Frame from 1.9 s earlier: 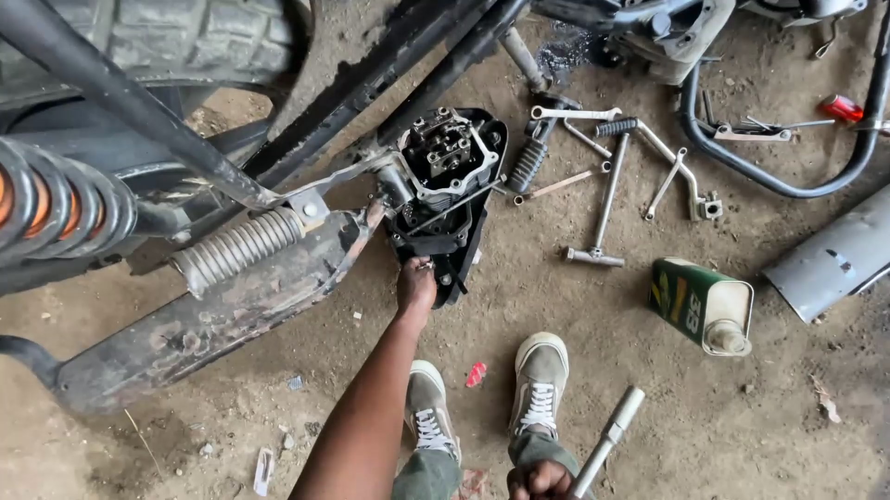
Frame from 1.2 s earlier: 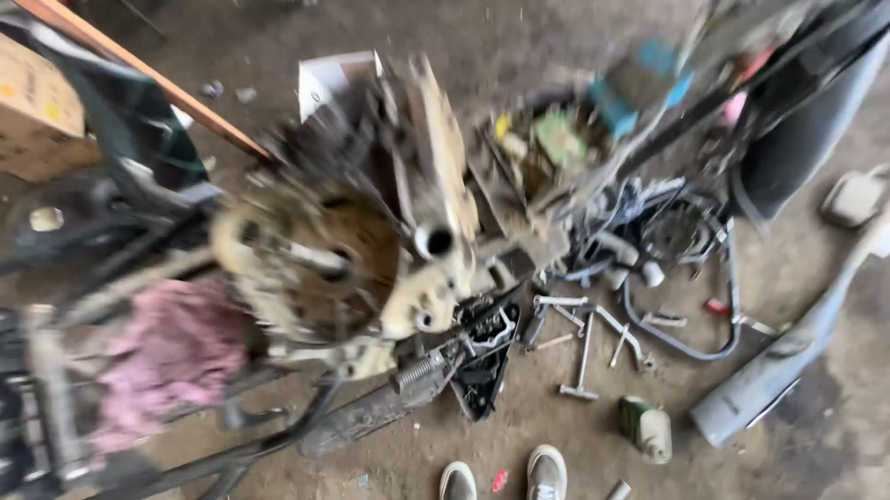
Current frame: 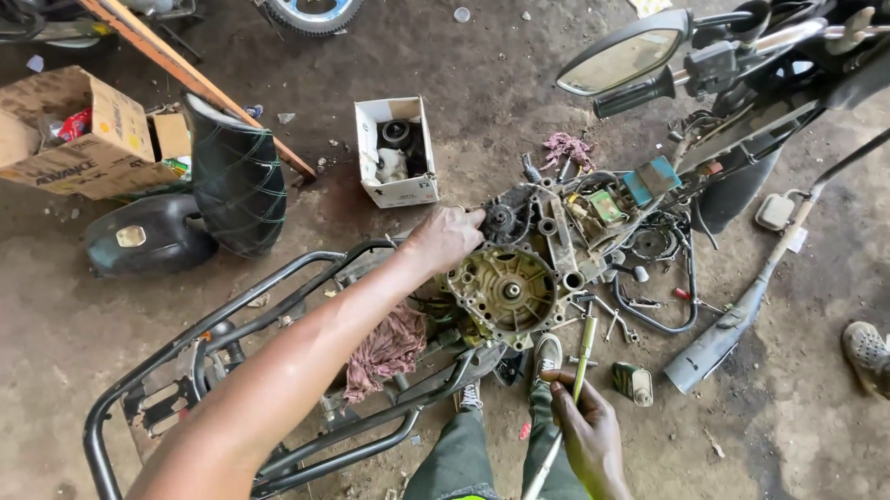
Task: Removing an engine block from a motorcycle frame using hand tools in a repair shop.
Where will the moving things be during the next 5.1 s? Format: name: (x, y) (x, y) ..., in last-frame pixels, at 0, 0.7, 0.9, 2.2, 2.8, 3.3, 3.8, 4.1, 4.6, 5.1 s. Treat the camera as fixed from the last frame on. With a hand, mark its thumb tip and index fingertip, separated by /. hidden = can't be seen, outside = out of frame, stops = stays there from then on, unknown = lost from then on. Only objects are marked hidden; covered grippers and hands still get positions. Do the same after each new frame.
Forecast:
Y-shaped socket wrench: (572, 403) (618, 394) (627, 395) (632, 385) (639, 386) (637, 382) (632, 382) (636, 383) (635, 378) (620, 364)
left hand: (460, 232)/(448, 250) (443, 243)/(458, 252) (458, 252)/(458, 262) (469, 245)/(475, 252) (466, 236)/(471, 243) (454, 243)/(465, 243) (473, 262)/(471, 243) (466, 255)/(469, 241) (443, 255)/(443, 239) (464, 297)/(431, 293)
right hand: (555, 387)/(540, 378) (601, 385)/(582, 378) (608, 386)/(592, 380) (616, 376)/(601, 369) (623, 376)/(607, 368) (619, 372)/(605, 364) (616, 373)/(602, 364) (620, 373)/(606, 364) (617, 369)/(602, 362) (603, 355)/(590, 348)

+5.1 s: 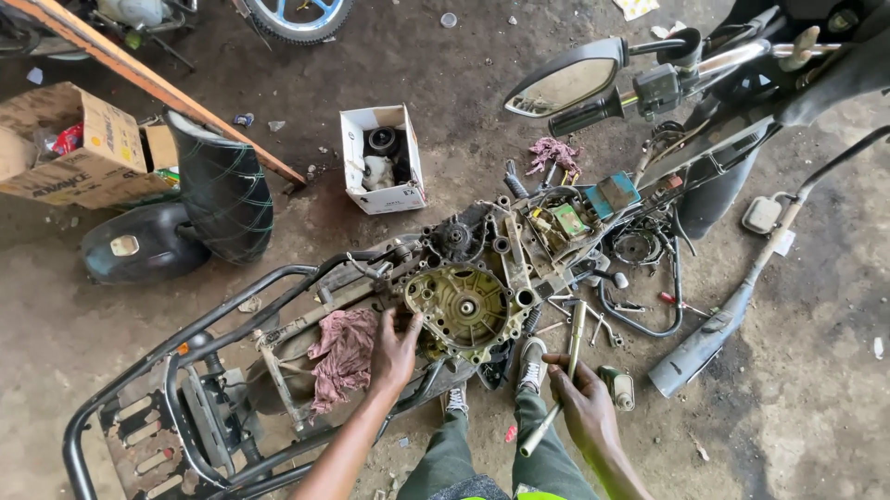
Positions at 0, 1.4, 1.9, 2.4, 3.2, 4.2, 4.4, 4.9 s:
metal engine block: (466, 282) (466, 282) (466, 282) (463, 286) (474, 282) (482, 279) (478, 273) (487, 266)
Y-shaped socket wrench: (569, 379) (522, 396) (556, 378) (537, 325) (547, 326) (552, 323) (536, 323) (539, 321)
left hand: (420, 313)/(394, 307) (418, 384)/(425, 378) (384, 314)/(388, 314) (404, 269)/(388, 290) (414, 269)/(407, 275) (450, 253)/(424, 259) (458, 262)/(448, 253) (490, 284)/(473, 264)
right hand: (552, 370)/(542, 363) (511, 384)/(509, 366) (537, 363)/(531, 355) (508, 295)/(527, 283) (528, 301)/(538, 299) (516, 307)/(523, 307) (501, 303)/(515, 309) (508, 309)/(516, 304)

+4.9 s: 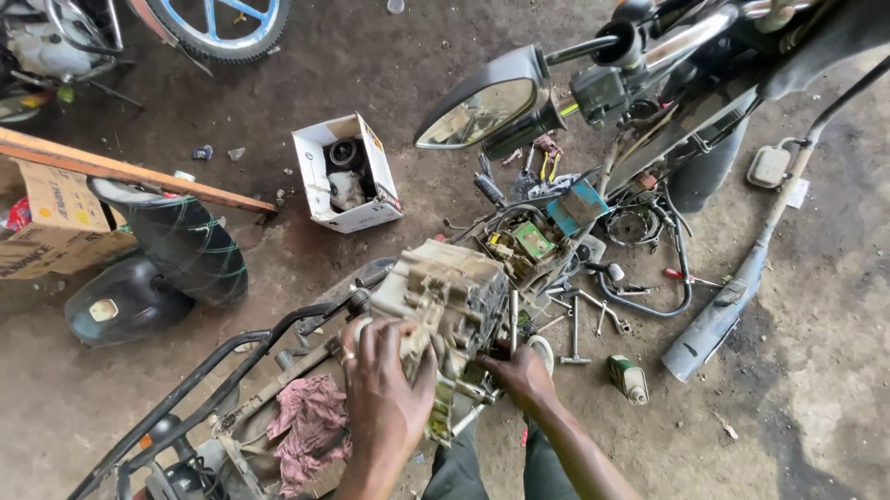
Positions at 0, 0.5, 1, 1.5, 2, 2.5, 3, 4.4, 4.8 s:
metal engine block: (434, 322) (446, 337) (450, 364) (425, 382) (461, 368) (480, 374) (473, 372) hidden hidden
Y-shaped socket wrench: (509, 364) (522, 383) (551, 407) (576, 495) (619, 477) (636, 464) (617, 437) (551, 319) (552, 318)
left hand: (433, 353)/(410, 333) (433, 364)/(415, 340) (482, 385)/(382, 362) (471, 398)/(389, 363) (456, 364)/(364, 374) (474, 385)/(396, 382) (479, 384)/(401, 362) unknown
right hand: (471, 359)/(485, 343) (491, 368)/(488, 357) (517, 391)/(515, 384) (559, 480)/(553, 479) (614, 470)/(605, 466) (639, 483)/(630, 474) (629, 458)/(622, 447) (575, 318)/(565, 315) (573, 316)/(568, 314)

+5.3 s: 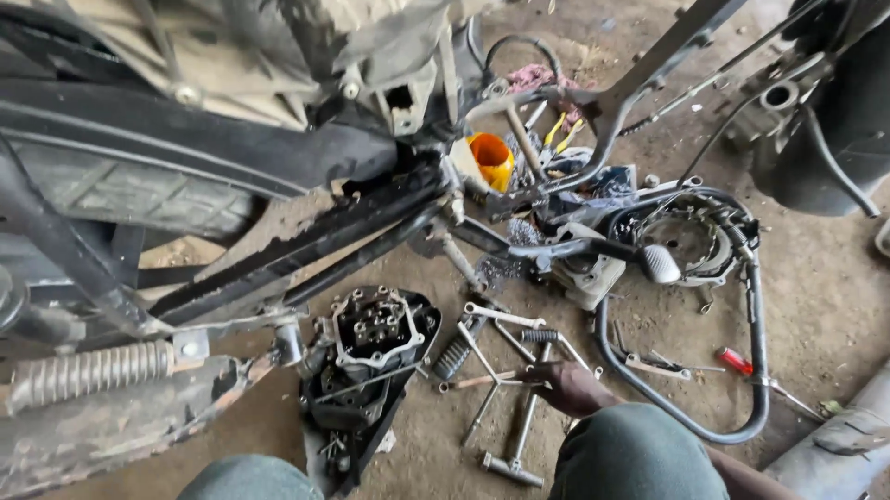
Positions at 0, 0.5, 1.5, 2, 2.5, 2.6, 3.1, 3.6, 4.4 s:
long thin metal wrench: (370, 382) (370, 382) (376, 370) (353, 326) hidden hidden hidden hidden hidden
right hand: (531, 389)/(515, 380) (502, 391)/(498, 387) (422, 365)/(425, 357) unknown

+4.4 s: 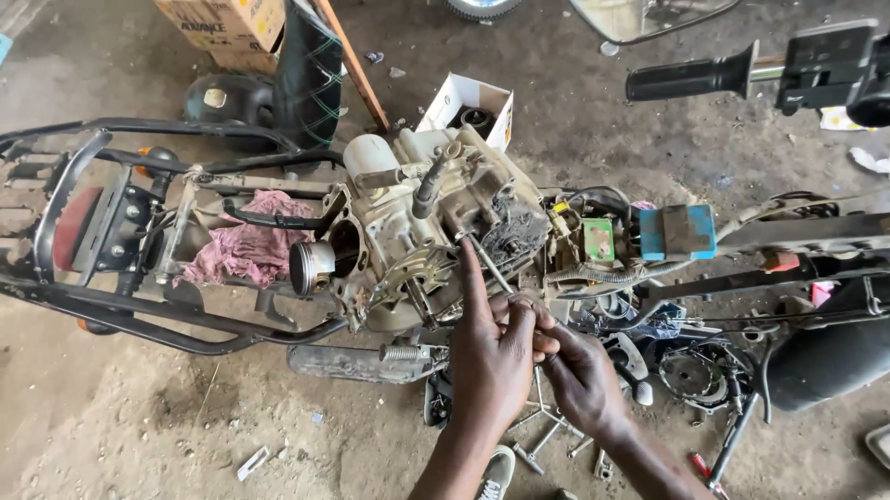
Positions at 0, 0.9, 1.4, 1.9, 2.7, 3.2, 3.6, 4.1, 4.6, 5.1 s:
long thin metal wrench: (501, 282) (494, 281) (493, 275) (496, 282) (503, 273) (498, 266) (498, 265) (492, 272) (499, 276) (457, 339)
left hand: (526, 297)/(457, 239) (540, 291)/(460, 239) (542, 311)/(461, 245) (530, 312)/(460, 239) (521, 312)/(459, 236) (532, 303)/(472, 240) (552, 271)/(467, 244) (551, 305)/(455, 242) (541, 316)/(460, 238) (465, 323)/(471, 320)
right hand: (541, 346)/(520, 343) (531, 342)/(518, 328) (536, 338)/(512, 302) (534, 338)/(510, 309) (524, 321)/(512, 267) unknown

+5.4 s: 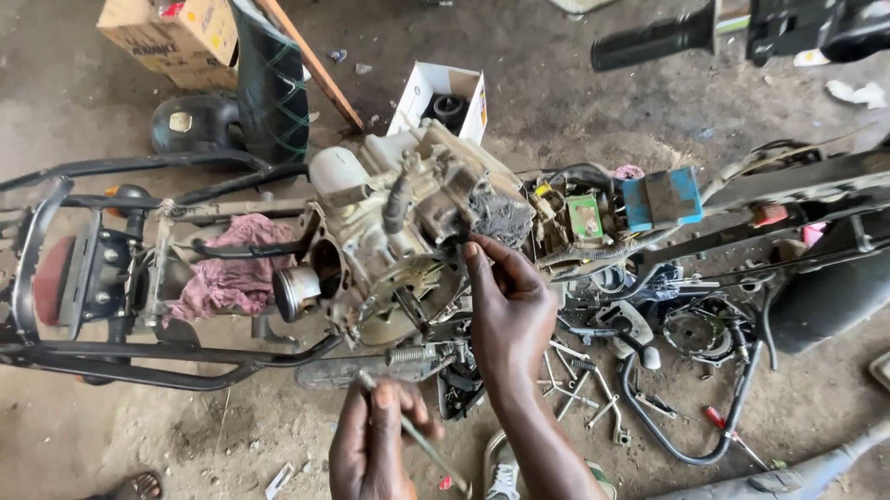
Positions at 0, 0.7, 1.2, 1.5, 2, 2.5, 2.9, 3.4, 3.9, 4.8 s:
metal engine block: (407, 236) (407, 236) (407, 236) (407, 236) (407, 236) (407, 236) (407, 236) (414, 233) (432, 248) (427, 273)
long thin metal wrench: (414, 433) (349, 411) (300, 394) (309, 410) (268, 420) (294, 433) (549, 357) (527, 143) (540, 160) (562, 169)
right hand: (470, 252)/(476, 242) (450, 253)/(444, 244) (458, 245)/(445, 256) (454, 241)/(442, 254) (438, 228)/(442, 243) (271, 465)/(317, 434) (504, 363)/(481, 400) (507, 153)/(513, 200) (523, 175)/(536, 204) (526, 178)/(529, 205)

